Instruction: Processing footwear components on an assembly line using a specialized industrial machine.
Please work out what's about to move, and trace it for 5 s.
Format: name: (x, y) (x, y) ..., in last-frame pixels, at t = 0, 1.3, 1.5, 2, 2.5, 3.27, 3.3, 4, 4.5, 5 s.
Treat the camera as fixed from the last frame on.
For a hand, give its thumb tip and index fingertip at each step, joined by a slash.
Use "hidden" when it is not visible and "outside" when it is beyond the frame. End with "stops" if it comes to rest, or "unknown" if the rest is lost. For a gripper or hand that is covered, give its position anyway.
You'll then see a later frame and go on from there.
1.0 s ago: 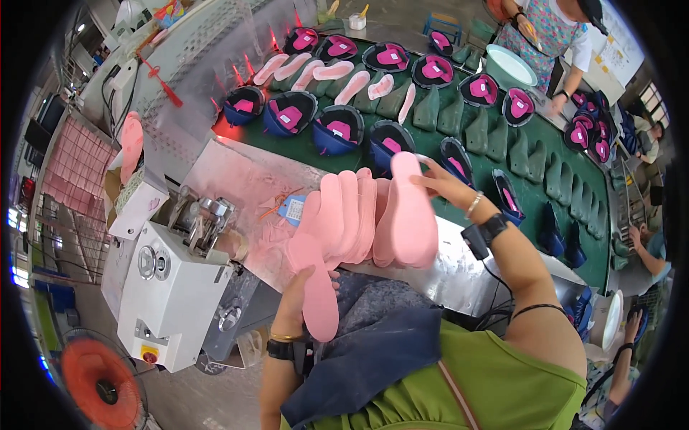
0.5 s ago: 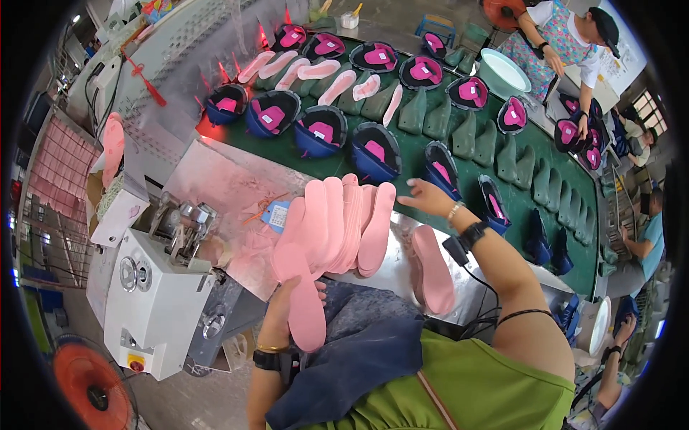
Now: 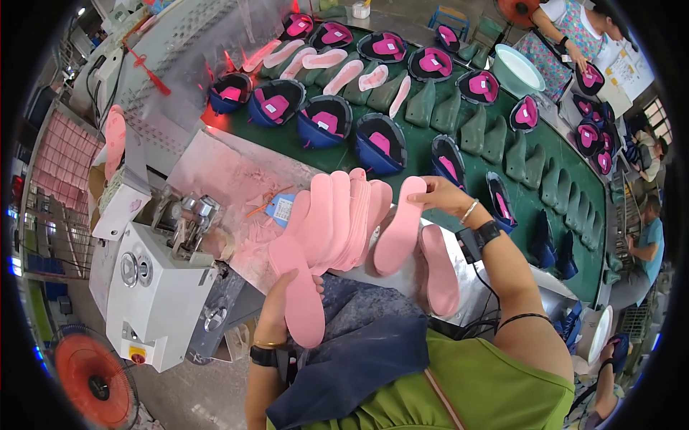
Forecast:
stack of pink insoles: (298, 291) (295, 298) (299, 291) (280, 312) (272, 310) (271, 303) (272, 303) (273, 330) (273, 331) (264, 326)
stack of pink insoles: (401, 227) (378, 225) (328, 266) hidden hidden hidden hidden hidden hidden hidden
pink insole: hidden hidden hidden hidden hidden hidden hidden (229, 223) (232, 213) (284, 126)
left hand: (294, 272)/(312, 273) (290, 286)/(307, 275) (284, 271)/(310, 262) (257, 298)/(292, 288) (256, 302)/(278, 291) (263, 295)/(274, 285) (263, 295)/(274, 285) (257, 323)/(281, 314) (251, 327)/(282, 320) (244, 325)/(272, 318)
right hand: (408, 196)/(404, 191) (388, 190)/(390, 180) (335, 222)/(329, 207) (246, 261)/(234, 242) (262, 267)/(257, 254) (272, 287)/(270, 271) (272, 286)/(270, 270) (235, 216)/(238, 193) (248, 215)/(257, 205) (282, 144)/(286, 144)

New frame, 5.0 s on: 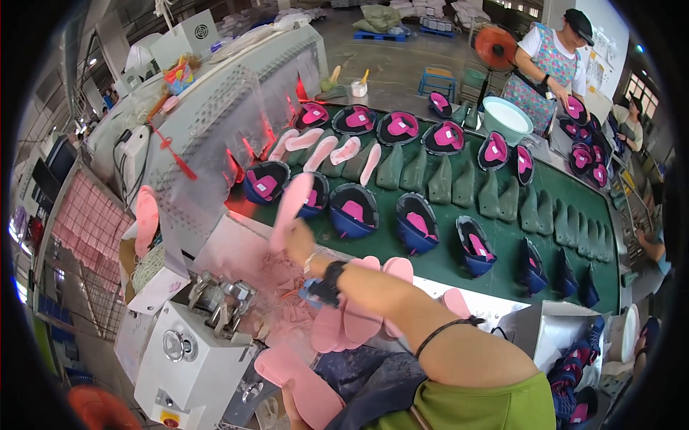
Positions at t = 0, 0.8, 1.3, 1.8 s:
stack of pink insoles: (301, 385) (311, 366) (307, 400) (316, 404)
pink insole: (290, 212) (395, 158) stops
pink insole: hidden (317, 328) (279, 310) (268, 269)
left hand: (284, 387)/(306, 378) (300, 358)/(309, 353) (272, 390)/(305, 377) (290, 392)/(320, 381)
right hand: (289, 228)/(292, 227) (317, 311)/(315, 306) (276, 302)/(270, 286) (287, 278)/(286, 267)

